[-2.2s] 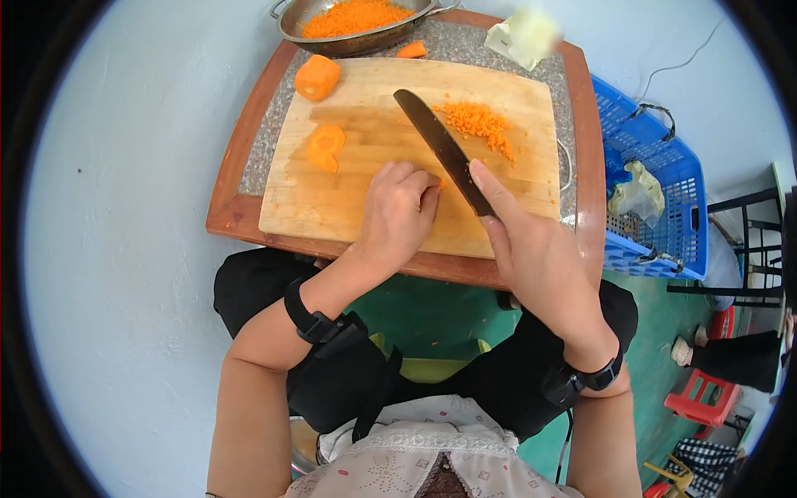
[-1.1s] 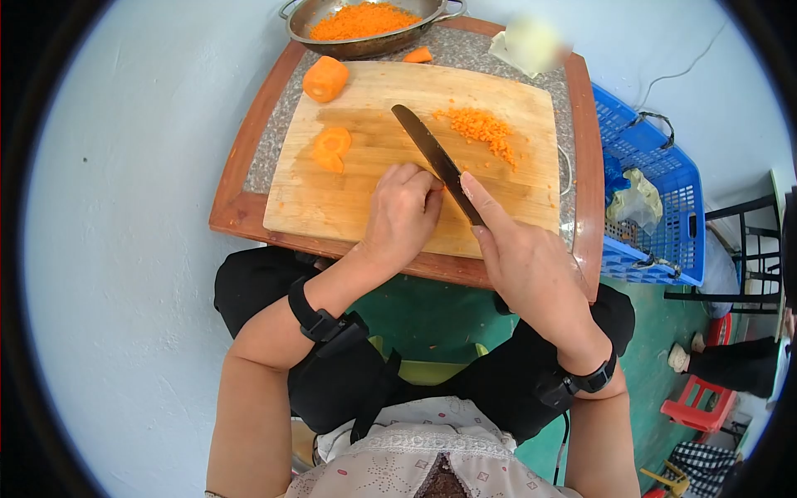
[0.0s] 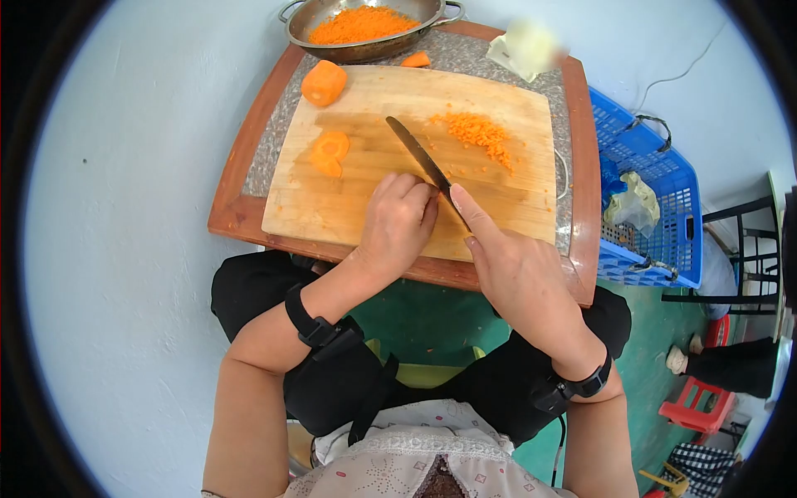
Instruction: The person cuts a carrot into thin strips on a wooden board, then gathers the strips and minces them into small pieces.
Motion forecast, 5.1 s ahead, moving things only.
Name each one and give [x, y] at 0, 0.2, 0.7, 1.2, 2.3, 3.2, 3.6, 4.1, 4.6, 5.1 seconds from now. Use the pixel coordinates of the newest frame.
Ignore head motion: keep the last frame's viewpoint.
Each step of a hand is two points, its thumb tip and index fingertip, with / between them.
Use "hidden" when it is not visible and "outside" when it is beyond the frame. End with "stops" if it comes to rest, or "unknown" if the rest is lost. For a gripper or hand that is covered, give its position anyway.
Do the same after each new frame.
right hand: [485, 250]/[464, 189] [475, 237]/[457, 175] [484, 241]/[471, 184] [478, 247]/[461, 191] [468, 225]/[456, 165] [469, 226]/[456, 166] [476, 247]/[463, 188] [468, 220]/[455, 164] [471, 240]/[456, 184] [466, 219]/[455, 164]

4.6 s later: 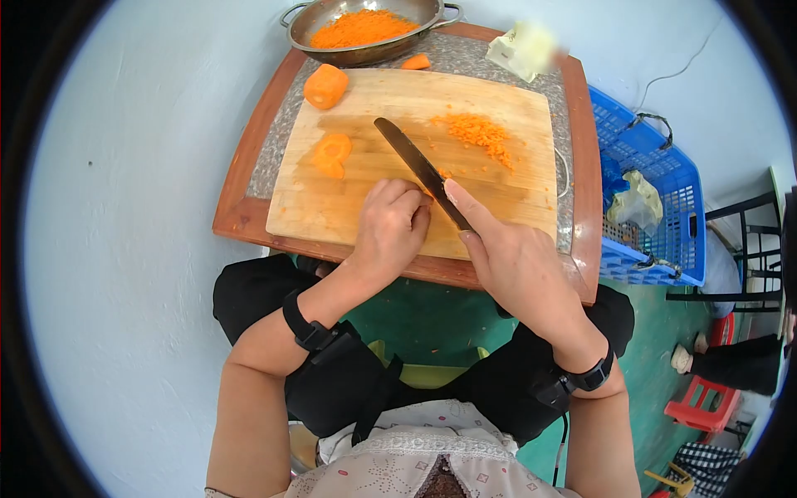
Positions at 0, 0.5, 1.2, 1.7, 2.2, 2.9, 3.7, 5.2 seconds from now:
black kitchen knife: [435, 184] [433, 175] [418, 179] [430, 183] [431, 175] [423, 187] [426, 173] [422, 177]
right hand: [471, 239]/[456, 183] [467, 218]/[455, 164] [451, 233]/[438, 180] [467, 239]/[451, 182] [459, 217]/[450, 162] [465, 245]/[446, 188] [462, 228]/[448, 171] [457, 226]/[444, 168]

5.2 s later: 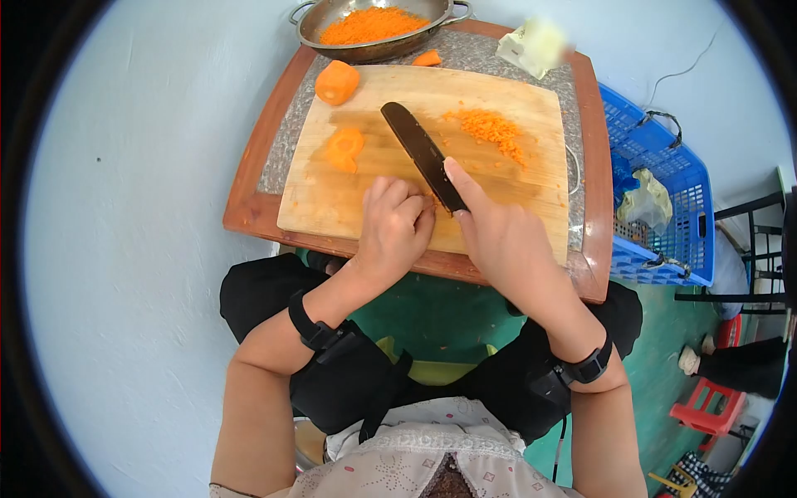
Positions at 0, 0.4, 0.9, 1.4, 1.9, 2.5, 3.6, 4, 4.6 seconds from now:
black kitchen knife: [435, 172] [433, 182] [425, 181] [430, 183] [428, 171] [428, 186] [424, 181] [418, 182] [423, 186]
left hand: [424, 206]/[427, 201] [423, 206]/[424, 202] [422, 210]/[422, 209] [405, 203]/[405, 197] [416, 211]/[416, 210] [416, 209]/[418, 202] [409, 208]/[410, 201] [413, 209]/[416, 203] [417, 207]/[416, 202]
right hand: [470, 221]/[457, 163] [474, 235]/[459, 179] [466, 240]/[444, 180] [475, 240]/[457, 182] [461, 220]/[445, 163] [466, 242]/[447, 187] [463, 236]/[447, 179] [456, 234]/[438, 178] [465, 242]/[443, 185]

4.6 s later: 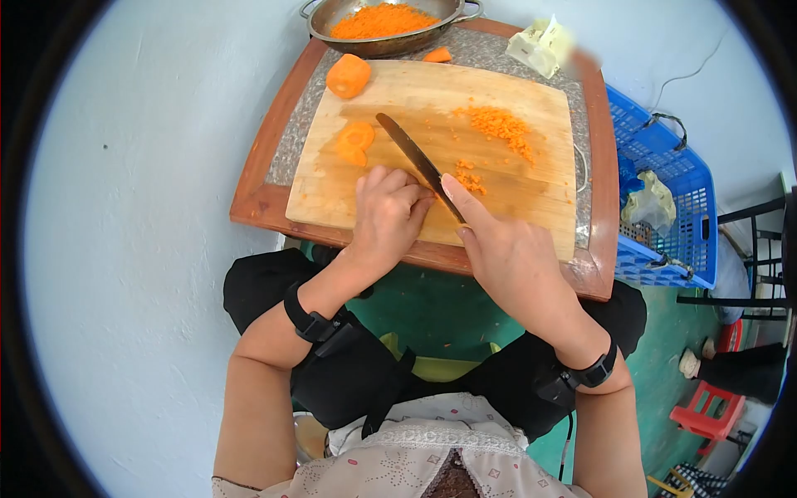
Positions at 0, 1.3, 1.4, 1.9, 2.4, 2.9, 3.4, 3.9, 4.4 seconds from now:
black kitchen knife: [435, 179] [493, 157] [497, 154] [494, 151] [485, 163] [467, 178] [452, 164] [459, 178] [463, 157]
round carrot slice: [357, 136] [359, 136] [359, 137] [366, 126] [447, 188] stops
left hand: [427, 201]/[426, 196] [359, 146]/[349, 126] [359, 147]/[349, 126] [360, 121]/[361, 116] [438, 187]/[442, 166] [446, 203]/[450, 185] stops
right hand: [476, 236]/[455, 178] [516, 190]/[518, 154] [516, 186]/[520, 155] [514, 192]/[517, 154] [516, 203]/[524, 195] [510, 236]/[513, 226] [498, 212]/[498, 205] [510, 233]/[508, 224] [501, 205]/[503, 198]

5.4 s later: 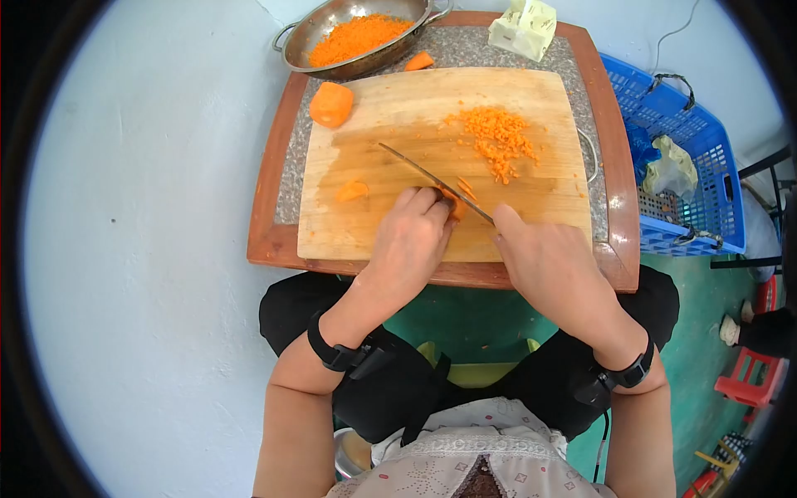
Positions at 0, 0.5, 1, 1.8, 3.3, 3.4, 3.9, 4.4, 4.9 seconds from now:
black kitchen knife: [456, 195] [431, 191] [449, 199] [430, 187] [448, 215] [452, 218] [444, 178] [452, 219] [436, 187]
left hand: [447, 222]/[449, 205] [443, 225]/[445, 207] [444, 223]/[448, 205] [441, 227]/[444, 211] [434, 244]/[442, 223] [436, 244]/[443, 225] [432, 235]/[441, 221] [432, 245]/[440, 224] [428, 244]/[441, 220]
right hand: [515, 245]/[515, 235] [485, 235]/[487, 227] [512, 251]/[510, 240] [470, 220]/[473, 210] [514, 266]/[514, 261] [519, 270]/[517, 263] [477, 216]/[487, 207] [518, 272]/[515, 267] [480, 236]/[484, 220]

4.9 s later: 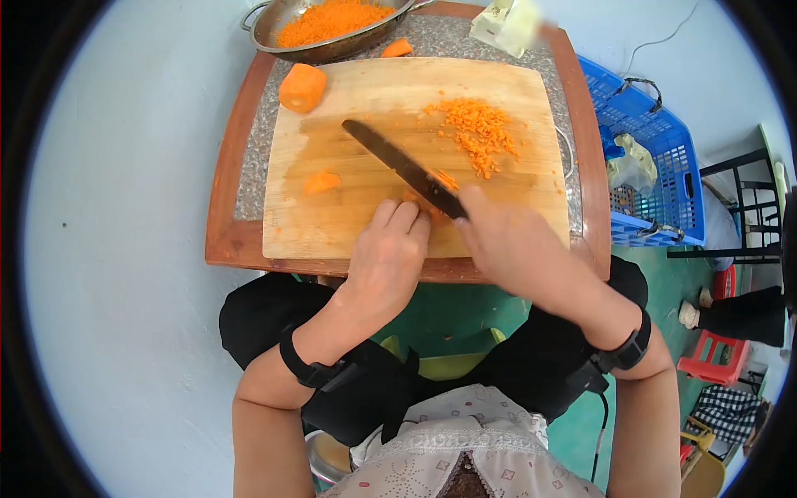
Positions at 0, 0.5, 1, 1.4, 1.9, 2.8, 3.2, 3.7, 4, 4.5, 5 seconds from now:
black kitchen knife: [421, 181] [430, 215] [405, 181] [419, 212] [408, 207] [433, 221] [424, 178] [436, 228] [409, 200] [418, 223] [416, 192]
right hand: [467, 231]/[472, 215] [499, 269]/[500, 262] [458, 226]/[462, 215] [476, 262]/[489, 255] [477, 265]/[471, 253] [504, 274]/[503, 265] [463, 223]/[475, 215] [508, 280]/[507, 271] [465, 248]/[465, 241] [479, 277]/[491, 271] [461, 237]/[469, 224]

